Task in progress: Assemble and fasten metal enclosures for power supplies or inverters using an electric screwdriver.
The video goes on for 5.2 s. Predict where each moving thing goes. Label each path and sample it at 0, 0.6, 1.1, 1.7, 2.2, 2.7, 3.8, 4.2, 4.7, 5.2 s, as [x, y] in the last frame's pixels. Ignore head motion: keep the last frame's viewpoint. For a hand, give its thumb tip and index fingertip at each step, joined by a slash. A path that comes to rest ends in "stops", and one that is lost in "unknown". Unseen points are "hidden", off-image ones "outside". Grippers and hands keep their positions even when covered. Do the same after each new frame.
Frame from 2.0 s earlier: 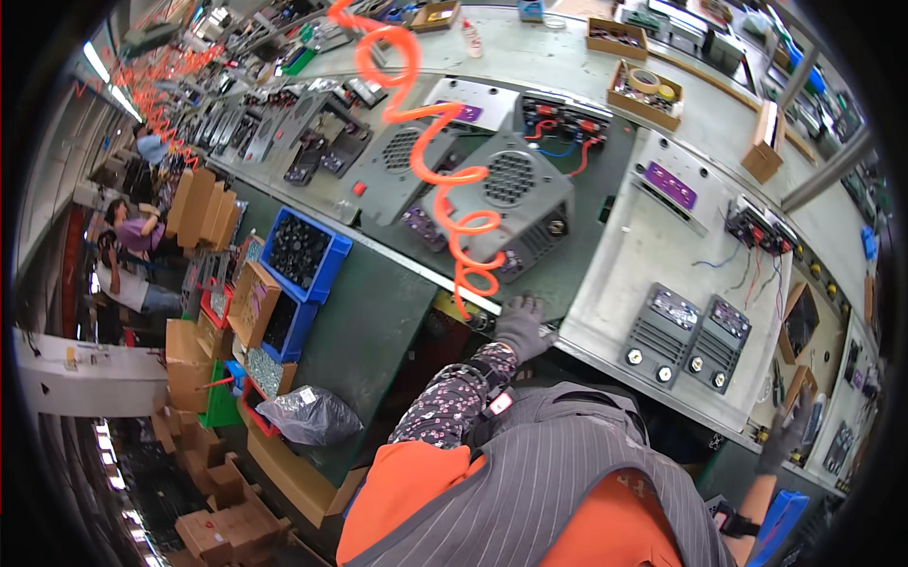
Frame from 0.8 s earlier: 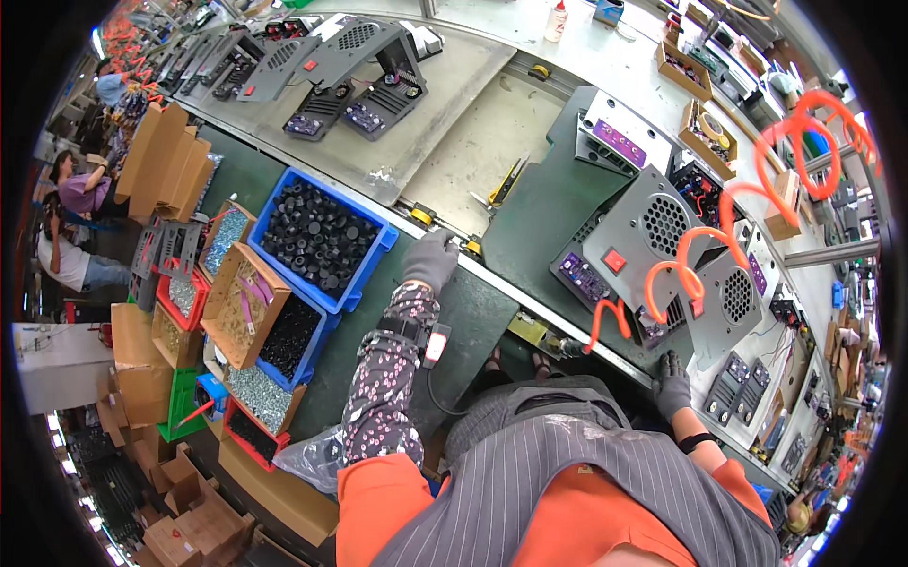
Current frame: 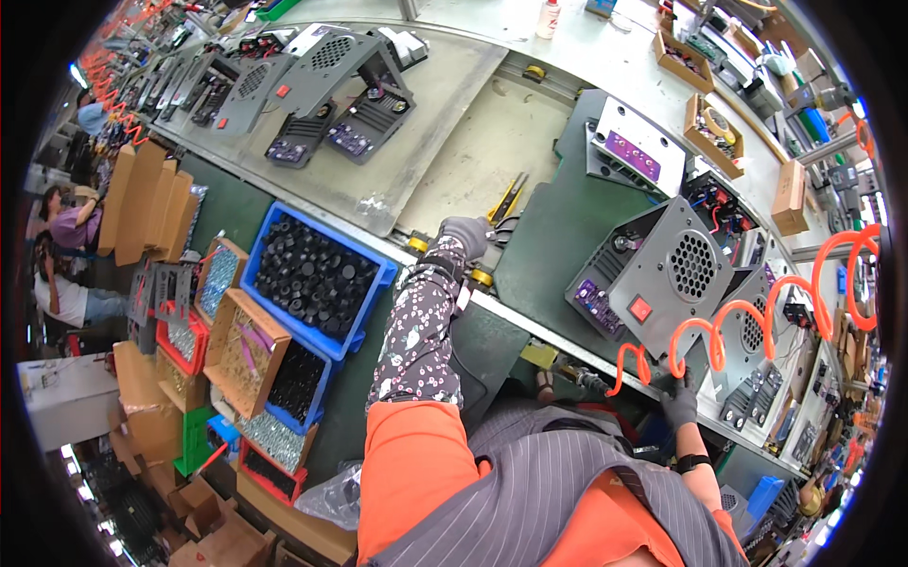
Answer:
black-handled scissors: [499, 230] [474, 370] [494, 481] [479, 558] [406, 507] [383, 499] [366, 549] [356, 540] [440, 367] [389, 452]
clear plastic bag of black screws: [335, 498] [335, 498] [335, 498] [335, 498] [335, 498] [335, 498] [369, 481] [367, 497] [386, 482] [386, 482]
small clear plastic scrap: hidden hidden hidden hidden hidden hidden hidden [317, 535] [364, 561] hidden
left hand: [479, 237]/[478, 230] [455, 405]/[445, 407] [484, 512]/[477, 509] outside/[440, 564] [306, 507]/[298, 500] [333, 534]/[326, 528] [330, 526]/[329, 519] [317, 538]/[315, 533] outside/[367, 565] outside
right hand: [666, 396]/[682, 368] [703, 371]/[696, 372] [649, 399]/[642, 405] [486, 554]/[460, 545] [414, 516]/[407, 500] [406, 502]/[377, 483] [358, 529]/[361, 547] [344, 513]/[355, 534] [454, 372]/[438, 341] [403, 470]/[398, 437]

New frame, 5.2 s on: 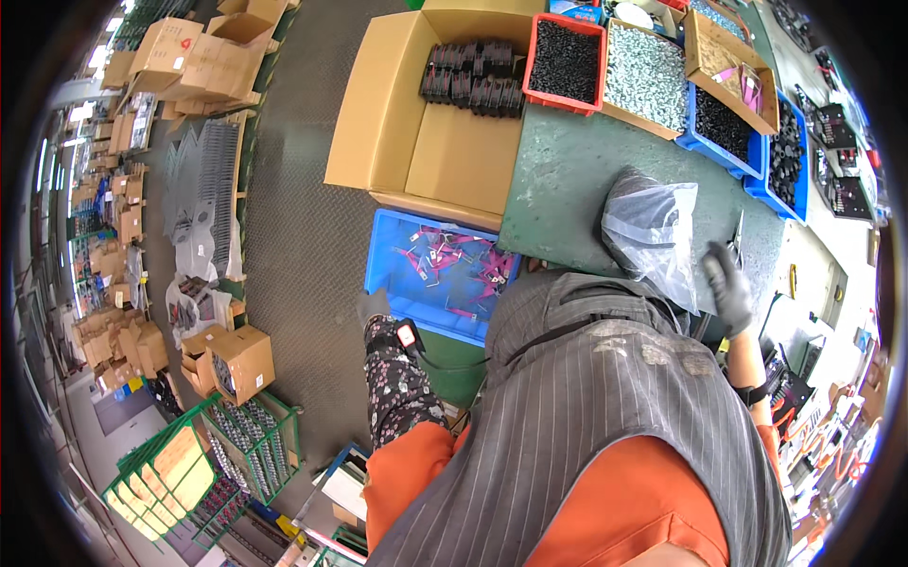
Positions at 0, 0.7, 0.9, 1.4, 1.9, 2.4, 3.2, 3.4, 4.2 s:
clear plastic bag of black screws: [651, 234] [651, 223] [634, 213] [694, 198] [659, 176] [646, 150] [657, 130] [658, 125] [662, 109]
left hand: [377, 292]/[368, 294] [583, 211]/[581, 196] [595, 200]/[595, 196] [629, 124]/[657, 134] [579, 142]/[641, 146] [583, 141]/[628, 145] [612, 140]/[642, 144] [615, 128]/[644, 132] [614, 91]/[652, 98]
right hand: [703, 262]/[712, 245] [671, 269]/[672, 282] [652, 256]/[644, 267] [781, 269]/[746, 245] [708, 75]/[736, 115] [643, 23]/[674, 45] [651, 3]/[676, 19] outside/[675, 12] outside/[683, 3]

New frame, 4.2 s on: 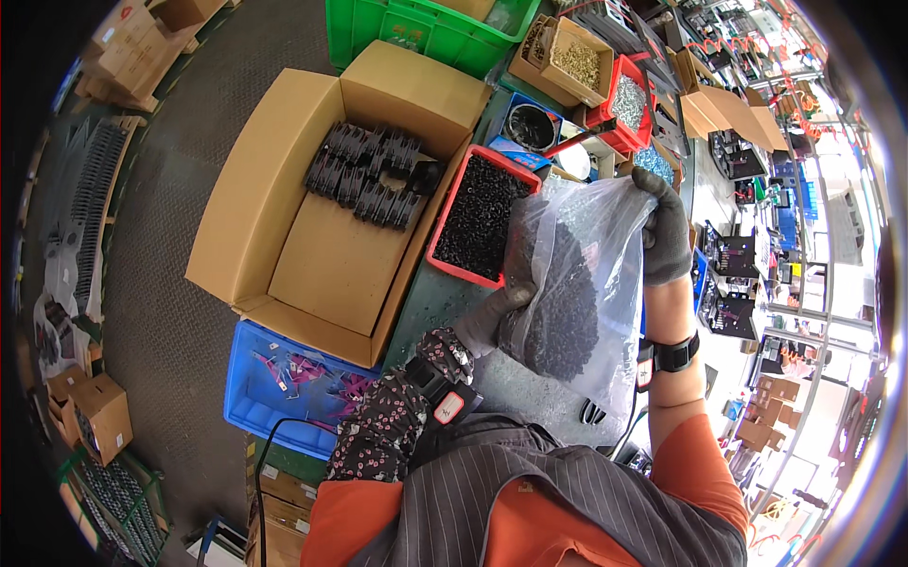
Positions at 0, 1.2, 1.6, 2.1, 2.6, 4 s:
clear plastic bag of black screws: [570, 295] [553, 322] [553, 323] [560, 323] [551, 291] [563, 325]
left hand: [529, 286]/[563, 281] [514, 345]/[544, 321] [514, 346]/[544, 328] [530, 340]/[556, 333] [518, 302]/[539, 292] [535, 347]/[551, 327]
right hand: [642, 176]/[652, 194] [605, 196]/[611, 212] [605, 199]/[606, 211] [618, 200]/[619, 217] [604, 175]/[602, 186] [631, 223]/[620, 227]

